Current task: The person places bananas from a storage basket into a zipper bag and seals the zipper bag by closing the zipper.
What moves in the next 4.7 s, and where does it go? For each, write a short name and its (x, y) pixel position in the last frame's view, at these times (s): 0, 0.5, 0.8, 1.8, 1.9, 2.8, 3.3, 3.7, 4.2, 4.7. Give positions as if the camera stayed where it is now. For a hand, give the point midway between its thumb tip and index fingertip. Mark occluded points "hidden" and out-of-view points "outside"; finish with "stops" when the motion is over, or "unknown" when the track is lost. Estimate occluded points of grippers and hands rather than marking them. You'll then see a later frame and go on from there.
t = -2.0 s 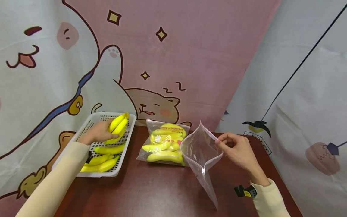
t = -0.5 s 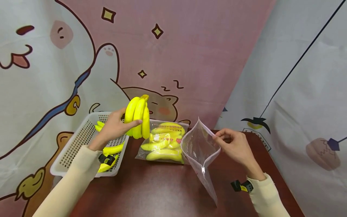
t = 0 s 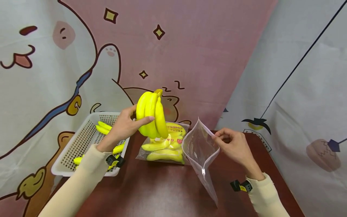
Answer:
large banana bunch: (151, 114) (163, 112) (171, 116) (188, 138) (189, 139) (192, 137) (193, 146) (192, 149) (188, 147) (182, 150)
clear zipper bag with pink rim: (201, 157) (200, 157) (201, 159) (203, 163) (204, 164) (207, 168) (208, 169) (200, 165) (195, 164) (193, 166)
left hand: (155, 116) (165, 111) (172, 110) (189, 129) (190, 130) (189, 127) (195, 138) (196, 142) (192, 142) (190, 139)

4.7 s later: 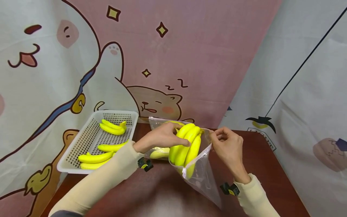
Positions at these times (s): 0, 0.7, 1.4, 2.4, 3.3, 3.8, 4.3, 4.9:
large banana bunch: (185, 148) (189, 157) (197, 164) (192, 150) (193, 156) (192, 156) (188, 148) (197, 154)
clear zipper bag with pink rim: (196, 165) (192, 164) (195, 166) (192, 154) (191, 162) (190, 162) (190, 154) (196, 159)
left hand: (193, 138) (193, 139) (173, 152) (181, 135) (188, 162) (181, 139) (179, 133) (181, 149)
right hand: (216, 135) (209, 136) (210, 135) (218, 135) (208, 134) (206, 135) (211, 134) (215, 133)

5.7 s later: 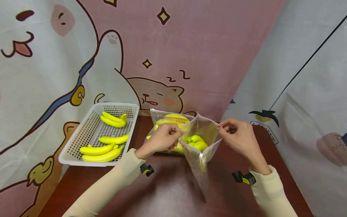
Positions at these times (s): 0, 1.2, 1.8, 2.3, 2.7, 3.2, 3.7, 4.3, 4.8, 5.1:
small banana bunch: (113, 120) (113, 120) (113, 120) (117, 121) (119, 122) (121, 125) (120, 121) (126, 115) (133, 112) (138, 112)
left hand: (185, 137) (163, 132) (132, 124) (123, 122) (122, 124) (123, 126) (124, 121) (132, 115) (139, 113) (144, 113)

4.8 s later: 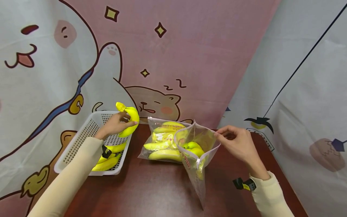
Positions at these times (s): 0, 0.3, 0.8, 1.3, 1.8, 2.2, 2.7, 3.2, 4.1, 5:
large banana bunch: (194, 153) (194, 153) (194, 152) (194, 152) (194, 152) (194, 152) (197, 157) (198, 163) (194, 165) (198, 157)
small banana bunch: (132, 119) (136, 118) (144, 118) (155, 115) (170, 113) (187, 114) (196, 131) (199, 139) (205, 150) (208, 168)
clear zipper bag with pink rim: (196, 157) (197, 157) (196, 157) (196, 157) (196, 157) (196, 158) (196, 161) (195, 163) (198, 164) (200, 164)
left hand: (137, 120) (142, 120) (151, 117) (162, 115) (177, 111) (192, 115) (204, 132) (208, 137) (208, 152) (179, 153)

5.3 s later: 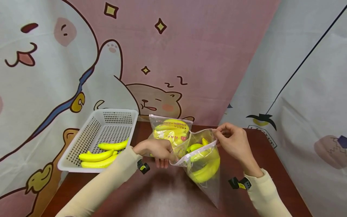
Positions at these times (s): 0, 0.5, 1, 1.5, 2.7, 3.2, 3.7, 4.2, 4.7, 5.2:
small banana bunch: (208, 166) (201, 165) (199, 167) (199, 166) (202, 168) (204, 169) stops
clear zipper bag with pink rim: (201, 162) (197, 159) (195, 157) (196, 156) (200, 156) stops
left hand: (179, 161) (194, 142) (186, 139) (192, 134) (197, 159) (190, 145) (163, 130) (140, 126) (131, 133) (126, 145)

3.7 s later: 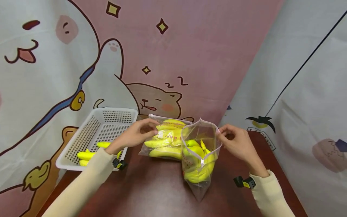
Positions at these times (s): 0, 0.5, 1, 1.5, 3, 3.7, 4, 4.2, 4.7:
single yellow banana: (106, 145) (106, 145) (106, 145) (113, 145) (118, 136) (132, 128) (139, 125) (144, 124) (162, 120)
left hand: (163, 129) (140, 126) (130, 133) (125, 145) (126, 131) (139, 122) (147, 120) (154, 119) (169, 115)

